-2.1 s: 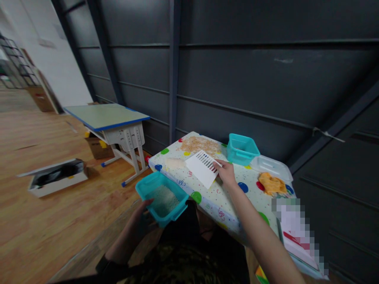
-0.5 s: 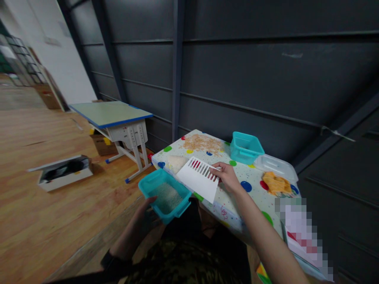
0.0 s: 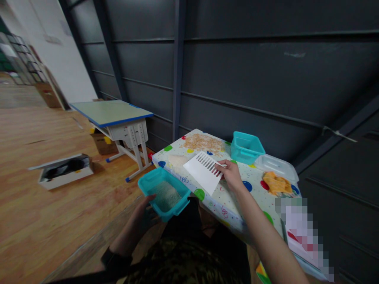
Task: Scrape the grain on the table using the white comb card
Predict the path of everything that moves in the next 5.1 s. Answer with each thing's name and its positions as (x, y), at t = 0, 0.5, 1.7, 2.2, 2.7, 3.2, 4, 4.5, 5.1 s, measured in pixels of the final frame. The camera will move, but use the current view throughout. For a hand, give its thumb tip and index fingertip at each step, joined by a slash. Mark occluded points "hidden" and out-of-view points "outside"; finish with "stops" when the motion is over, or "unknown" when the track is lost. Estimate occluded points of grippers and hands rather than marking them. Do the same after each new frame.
white slotted comb card: (204, 171) (196, 176) (195, 172) (193, 173) (202, 164) (202, 166) (203, 168) (205, 170) (200, 174)
right hand: (213, 165)/(215, 165) (207, 168)/(209, 168) (205, 165)/(207, 166) (202, 165)/(203, 166) (212, 160)/(212, 161) unknown

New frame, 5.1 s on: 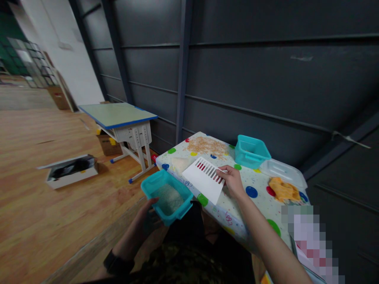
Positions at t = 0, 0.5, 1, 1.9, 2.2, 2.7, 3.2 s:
white slotted comb card: (204, 178) (207, 168) (203, 176) (200, 180) (201, 179) (201, 176) (203, 175)
right hand: (215, 171)/(217, 172) (218, 162)/(218, 165) (213, 169)/(214, 171) (211, 170)/(213, 172) (211, 170)/(213, 172) (211, 169)/(213, 171) (211, 167)/(214, 169)

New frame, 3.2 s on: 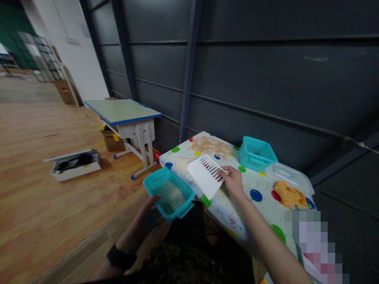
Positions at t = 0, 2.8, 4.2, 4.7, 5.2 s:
white slotted comb card: (207, 175) (206, 176) (203, 175) (197, 179) (199, 174)
right hand: (216, 168)/(218, 170) (216, 168)/(217, 171) (214, 166)/(215, 169) (209, 170)/(210, 173) (209, 167)/(210, 169)

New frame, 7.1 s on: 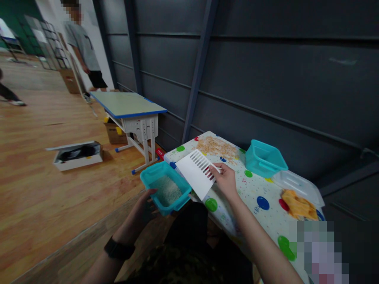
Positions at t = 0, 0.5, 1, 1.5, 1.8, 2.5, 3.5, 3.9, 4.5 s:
white slotted comb card: (197, 173) (209, 164) (209, 176) (202, 183) (210, 168) (208, 178) (196, 176) (195, 175) (204, 163)
right hand: (210, 165)/(210, 167) (219, 158)/(220, 162) (221, 169)/(221, 172) (216, 174)/(215, 176) (221, 163)/(222, 166) (219, 171)/(220, 173) (208, 166)/(208, 169) (208, 166)/(208, 168) (214, 155)/(215, 158)

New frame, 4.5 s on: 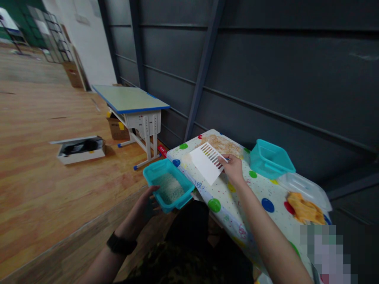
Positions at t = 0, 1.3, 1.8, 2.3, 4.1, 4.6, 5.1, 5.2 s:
white slotted comb card: (207, 162) (210, 171) (205, 178) (204, 178) (203, 165) (200, 169) stops
right hand: (218, 154)/(219, 157) (223, 168)/(222, 169) (220, 172)/(218, 172) (220, 171)/(217, 171) (217, 163)/(215, 163) (214, 165)/(211, 165) stops

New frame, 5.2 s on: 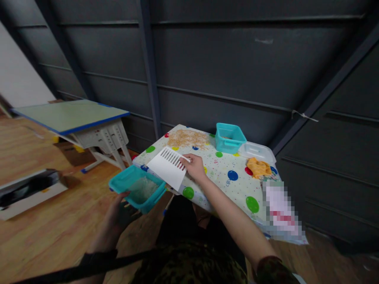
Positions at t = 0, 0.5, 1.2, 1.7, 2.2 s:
white slotted comb card: (168, 166) (172, 156) (159, 164) (170, 154) (158, 165)
right hand: (180, 159)/(179, 159) (182, 150)/(181, 151) (171, 155)/(170, 155) (181, 149)/(180, 149) (171, 156)/(170, 158)

